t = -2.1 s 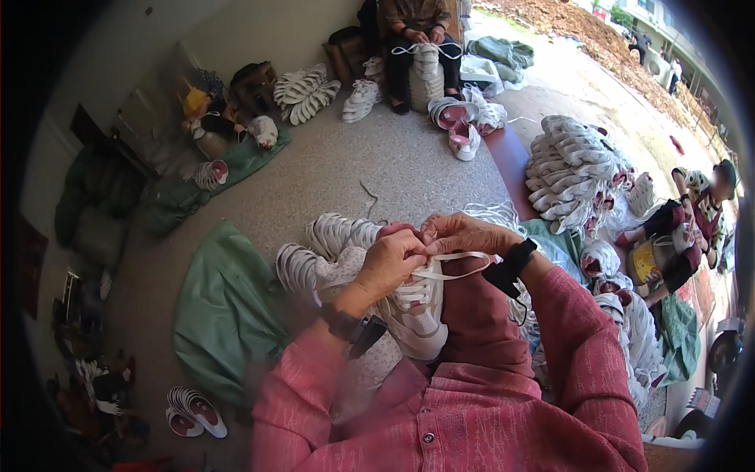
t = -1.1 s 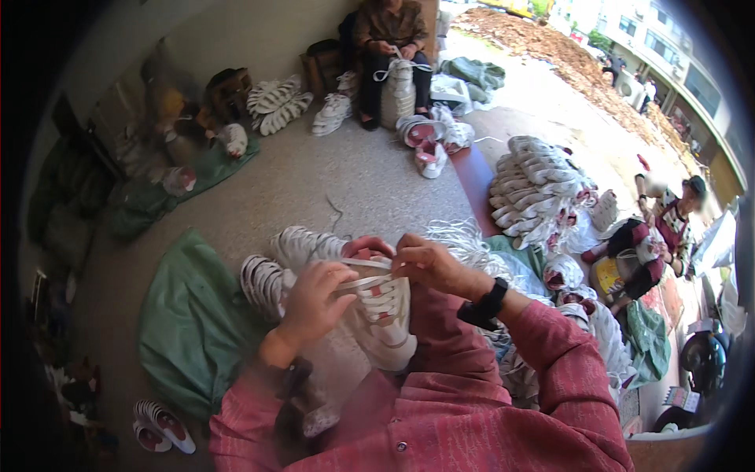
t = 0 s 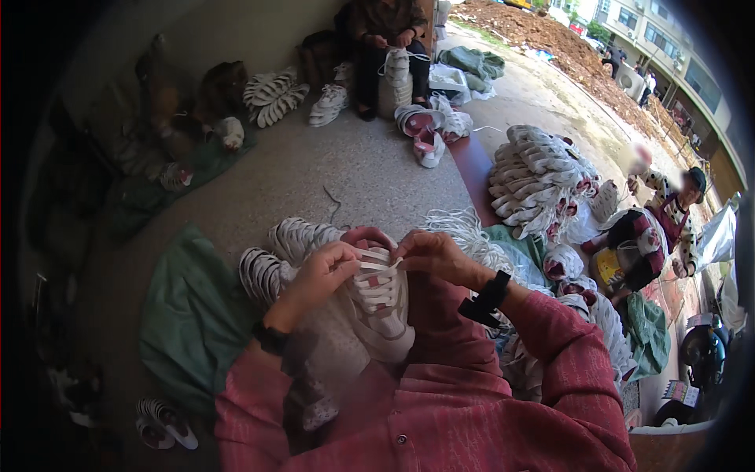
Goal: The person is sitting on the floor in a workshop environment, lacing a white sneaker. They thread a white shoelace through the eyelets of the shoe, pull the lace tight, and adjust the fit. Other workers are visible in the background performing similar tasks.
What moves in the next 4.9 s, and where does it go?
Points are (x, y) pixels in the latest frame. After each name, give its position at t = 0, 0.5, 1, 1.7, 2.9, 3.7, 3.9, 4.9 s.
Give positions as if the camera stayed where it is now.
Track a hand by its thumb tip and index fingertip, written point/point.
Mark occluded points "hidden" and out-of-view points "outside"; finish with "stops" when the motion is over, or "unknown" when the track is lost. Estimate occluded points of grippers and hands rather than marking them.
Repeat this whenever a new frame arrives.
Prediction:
left hand: (357, 266)/(354, 268) (355, 260)/(354, 268) (354, 259)/(356, 266) (347, 265)/(346, 269) (384, 263)/(383, 260) (383, 259)/(379, 258) (376, 257)/(373, 254) (365, 253)/(363, 246)
right hand: (403, 267)/(399, 259) (399, 265)/(399, 257) (399, 255)/(393, 260) (389, 238)/(390, 243) (403, 255)/(402, 248) (394, 242)/(396, 255) (391, 249)/(398, 261) (388, 229)/(391, 253)

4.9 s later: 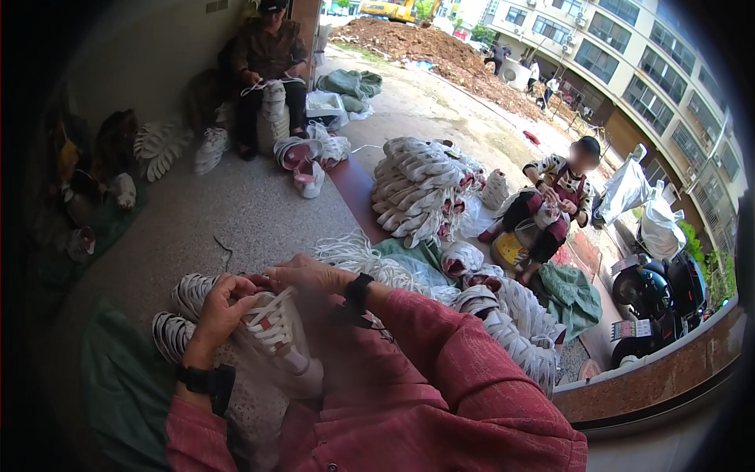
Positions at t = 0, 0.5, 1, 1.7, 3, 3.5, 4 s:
flat white shoelace: (269, 314) (264, 321) (270, 318) (260, 319) (265, 328) stops
left hand: (255, 299)/(252, 292) (234, 326)/(225, 309) (225, 321)/(222, 313) (153, 345)/(147, 329) (228, 331)/(228, 337) (242, 324)/(239, 332) (243, 328)/(238, 333)
right hand: (271, 271)/(281, 293) (261, 294)/(273, 290) (259, 277)/(265, 277) (310, 271)/(307, 263) (256, 316)/(254, 320) (257, 320)/(252, 319) (255, 320)/(247, 320)

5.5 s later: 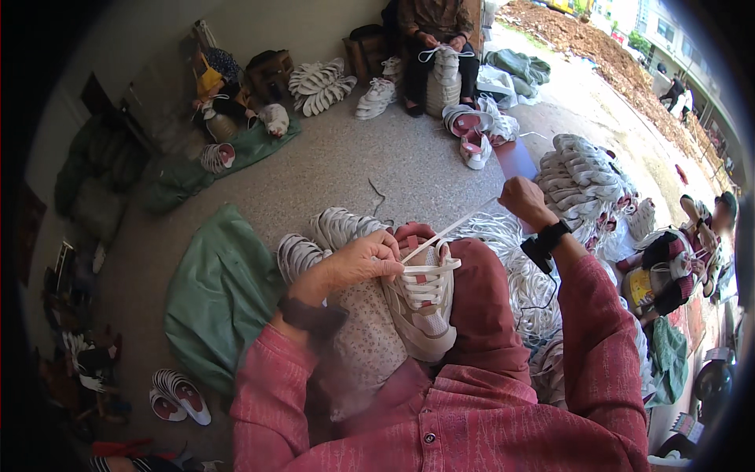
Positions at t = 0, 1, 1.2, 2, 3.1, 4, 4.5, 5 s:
white and pink sneaker upper: (421, 295) (407, 300) (405, 295) (408, 292) (437, 282) (442, 276) (439, 271) (434, 276)
flat white shoelace: (422, 271) (409, 273) (404, 271) (407, 258) (431, 257) (433, 248) (430, 249) (426, 252)
left hand: (401, 269)/(394, 279) (401, 236)/(403, 236) (403, 238)/(408, 236) (389, 242)/(391, 238) (409, 235)/(415, 231) stops
right hand: (499, 201)/(507, 199) (430, 232)/(424, 232) (430, 230)/(421, 227) (426, 228)/(403, 232) (440, 214)/(421, 225) (444, 207)/(430, 214) (438, 214)/(430, 216) (444, 213)/(439, 217)

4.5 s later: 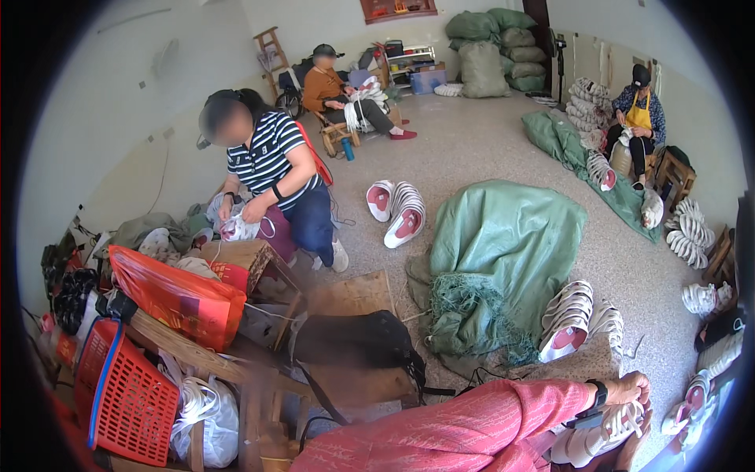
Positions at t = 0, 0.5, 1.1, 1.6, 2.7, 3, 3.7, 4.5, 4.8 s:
white and pink sneaker upper: (602, 433) (598, 431) (600, 433) (594, 427) (638, 461) outside hidden (558, 451) hidden
flat white shoelace: (622, 419) (620, 417) (622, 418) (611, 417) hidden hidden (650, 457) hidden hidden
white and pink sneaker upper: hidden hidden hidden hidden (601, 428) (600, 427) (645, 313) (639, 421) (613, 422)
left hand: (635, 395)/(639, 401) (634, 395)/(639, 401) (639, 396)/(640, 400) (643, 402)/(640, 397) (650, 382)/(650, 379) (626, 408)/(625, 400) (627, 259)/(631, 258) (665, 387)/(665, 393) (647, 391)/(640, 389)
right hand: (645, 414)/(641, 408) (647, 417)/(642, 415) (630, 422)/(639, 405) (629, 419)/(631, 408) (660, 463)/(675, 444) unknown

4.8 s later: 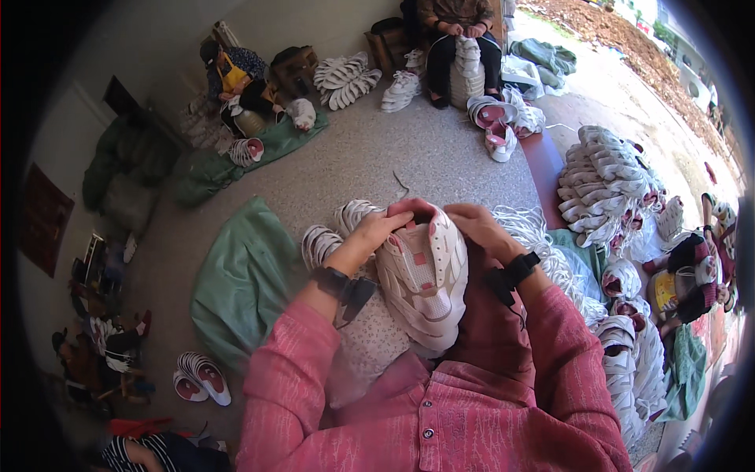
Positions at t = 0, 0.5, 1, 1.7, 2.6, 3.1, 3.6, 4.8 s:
white and pink sneaker upper: (422, 275) (425, 288) (426, 287) (419, 290) (404, 288) (399, 290) (413, 285) (410, 279)
flat white shoelace: hidden hidden hidden hidden hidden (550, 308) (535, 259) (477, 274)
left hand: (409, 218)/(409, 221) (410, 217)/(406, 209) (396, 229)/(410, 230) (427, 270)/(423, 234) (425, 277)/(429, 233) (419, 278)/(420, 237) (436, 286)/(439, 230) (221, 293)/(227, 283)
right hand: (450, 219)/(447, 216) (427, 214)/(416, 212) (437, 228)/(421, 216) (469, 228)/(454, 218) (521, 331)/(517, 325) (543, 310)/(543, 308) (529, 272)/(517, 279) (649, 254)/(643, 243)

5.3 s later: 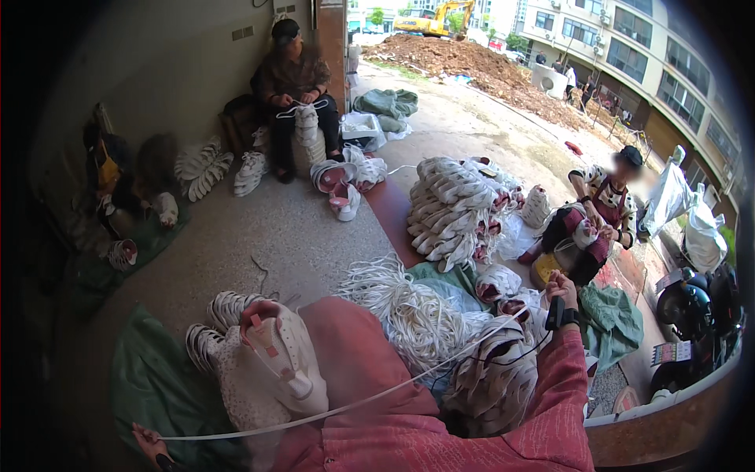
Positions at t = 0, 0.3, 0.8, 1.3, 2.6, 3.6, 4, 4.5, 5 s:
white and pink sneaker upper: (283, 358) (283, 358) (283, 358) (308, 372) (295, 354) (306, 353) (305, 353) (293, 356) (285, 359)
flat white shoelace: (368, 400) (376, 403) (327, 416) (323, 415) (328, 415) (329, 415) (330, 415) (333, 413) (325, 416)
left hand: (128, 418)/(129, 408) (134, 406)/(137, 396) (190, 329)/(191, 312) (267, 311)/(260, 295) (288, 375)/(284, 363) (295, 374)/(288, 366) (295, 374)/(287, 367) (290, 376)/(284, 369) (281, 373)/(280, 370)
right hand: (560, 273)/(557, 272) (582, 277)/(579, 273) (440, 247)/(434, 248) (269, 297)/(270, 302) (310, 361)/(308, 357) (312, 367)/(306, 363) (311, 366)/(306, 362) (312, 368)/(305, 361) (300, 370)/(296, 365)

